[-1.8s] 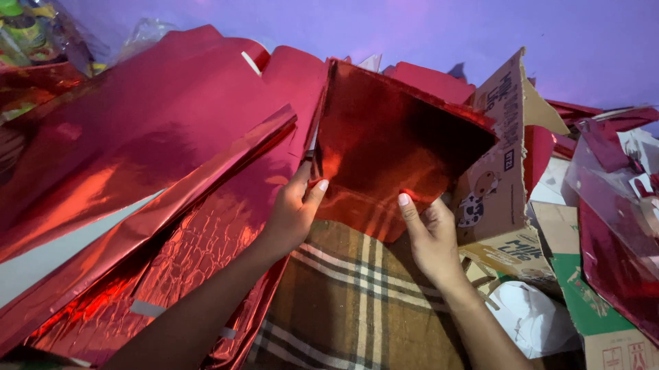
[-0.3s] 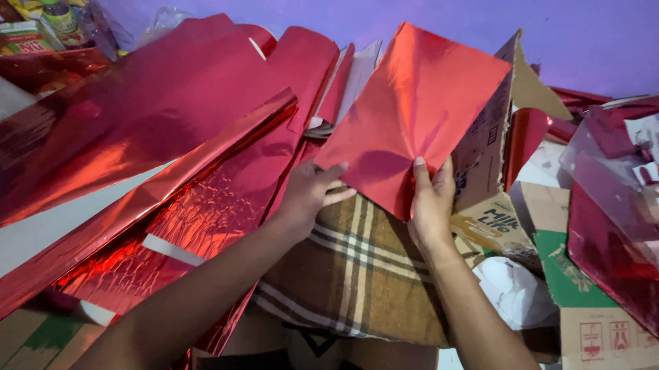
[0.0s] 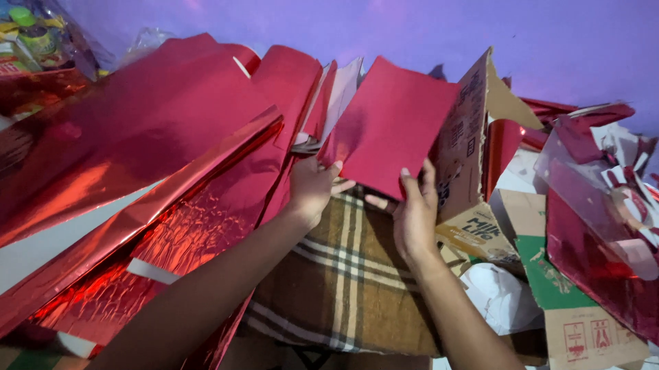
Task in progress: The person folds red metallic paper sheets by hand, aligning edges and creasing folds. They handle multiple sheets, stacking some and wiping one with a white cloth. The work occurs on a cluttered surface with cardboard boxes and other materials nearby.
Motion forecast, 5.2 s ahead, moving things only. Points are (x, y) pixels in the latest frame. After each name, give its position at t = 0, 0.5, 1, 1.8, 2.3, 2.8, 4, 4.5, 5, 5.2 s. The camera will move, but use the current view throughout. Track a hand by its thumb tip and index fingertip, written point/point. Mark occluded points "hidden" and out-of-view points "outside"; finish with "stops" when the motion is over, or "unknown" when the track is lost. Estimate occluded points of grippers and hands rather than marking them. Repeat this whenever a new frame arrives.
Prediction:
flat red metallic sheet: (391, 125) (397, 118) stops
folded red metallic sheet: hidden hidden hidden hidden hidden hidden (294, 99) (299, 128) (311, 145) (295, 155)
utility knife: hidden (367, 170) (382, 175) (371, 167) (362, 165) stops
left hand: (337, 163)/(335, 156) (365, 143)/(362, 150) (381, 146)/(381, 157) (354, 140)/(359, 157) (316, 148)/(328, 184) (302, 174)/(308, 177) (291, 164)/(296, 157) (306, 191)/(306, 155) (299, 160)/(298, 166) (281, 157)/(292, 156)
right hand: (405, 168)/(416, 150) (411, 167)/(397, 172) (401, 171)/(390, 167) (388, 175)/(386, 166) (340, 203)/(328, 196) (318, 222)/(312, 196) (312, 164)/(295, 137) (316, 174)/(311, 173) (355, 177)/(410, 132) (355, 183)/(374, 150)

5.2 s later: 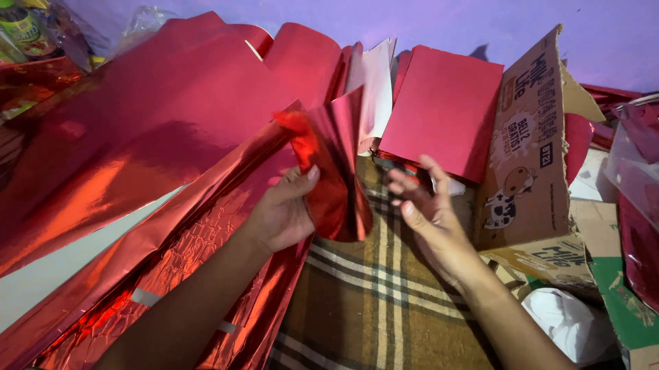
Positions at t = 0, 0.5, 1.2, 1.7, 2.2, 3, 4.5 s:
folded red metallic sheet: (332, 170) (396, 208) (388, 288) (386, 293) (387, 292) (380, 294) (380, 294)
small white cloth: (454, 187) (454, 187) (454, 187) (454, 187) (433, 183) (382, 218) (382, 230)
left hand: (312, 170)/(326, 168) (295, 145)/(346, 165) (354, 212)/(363, 204) (362, 248)/(369, 210) (360, 245)/(373, 218) (366, 222)/(369, 219) (355, 227)/(344, 219)
right hand: (404, 202)/(422, 158) (397, 228)/(403, 173) (431, 227)/(421, 210) (421, 223)/(437, 194) (423, 219)/(434, 195) (376, 219)/(377, 203) (387, 237)/(378, 229)

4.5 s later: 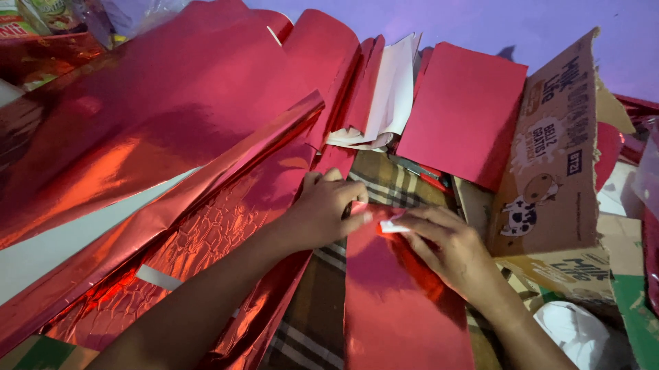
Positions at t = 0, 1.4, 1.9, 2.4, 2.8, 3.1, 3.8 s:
small white cloth: (394, 226) (403, 209) (404, 260) (370, 311) (408, 208) (364, 226) (384, 281)
left hand: (366, 221)/(356, 213) (364, 264)/(374, 187) (366, 257)/(378, 195) (365, 256)/(378, 192) (366, 260)/(377, 189) (368, 265)/(377, 182) (361, 239)/(379, 194)
right hand: (399, 233)/(391, 225) (379, 253)/(393, 207) (381, 311)/(390, 255) outside/(349, 320) (380, 256)/(397, 203) (365, 255)/(346, 229) (387, 286)/(379, 288)

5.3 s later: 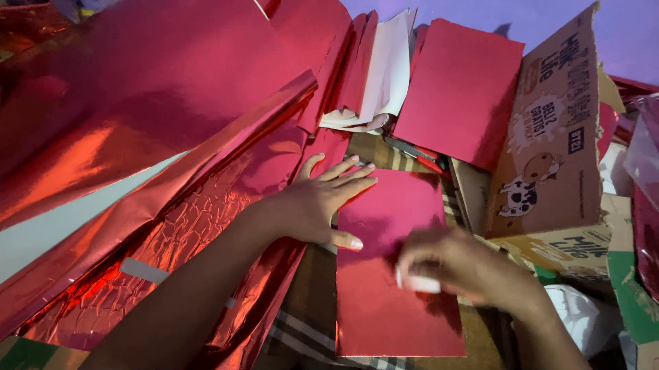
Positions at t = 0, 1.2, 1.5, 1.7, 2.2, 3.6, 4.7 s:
small white cloth: (419, 282) (377, 199) (403, 209) (392, 194) (378, 187) (387, 248) (408, 215)
left hand: (364, 248)/(377, 181) (361, 268)/(378, 165) (358, 267)/(379, 168) (356, 268)/(379, 168) (352, 273)/(381, 168) (358, 262)/(379, 178) (356, 266)/(377, 173)
right hand: (400, 282)/(396, 275) (362, 260)/(353, 212) (406, 234)/(389, 219) (373, 246)/(373, 194) (366, 238)/(365, 187) (367, 304)/(373, 247) (388, 273)/(395, 212)

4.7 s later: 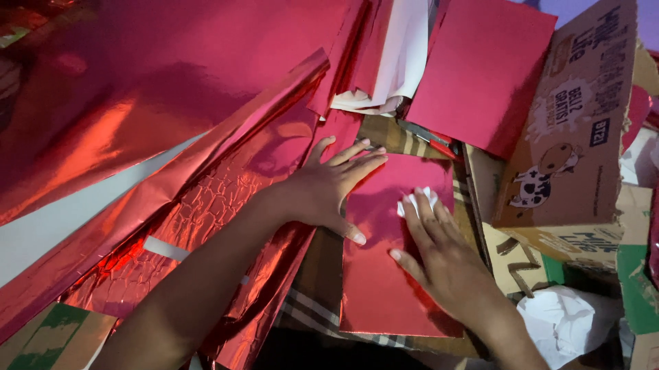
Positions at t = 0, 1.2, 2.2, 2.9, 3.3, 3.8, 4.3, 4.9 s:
folded red metallic sheet: hidden hidden hidden (322, 194) (382, 217) (380, 223) (353, 263) (359, 264)
small white cloth: (416, 201) (390, 186) (369, 156) (489, 183) (490, 200) (482, 179) (446, 206) (450, 209)
left hand: (363, 249)/(388, 158) (375, 169)/(376, 146) (339, 139)/(339, 108) (345, 158)/(360, 135) (354, 110)/(366, 101) (358, 139)/(350, 110) (379, 176)/(381, 156) (386, 221)/(394, 173)
right hand: (394, 256)/(403, 198) (396, 190)/(384, 185) (357, 150)/(344, 132) (452, 180)/(458, 130) (456, 186)/(459, 179) (459, 153)/(464, 144) (413, 207)/(413, 175) (419, 183)/(426, 166)

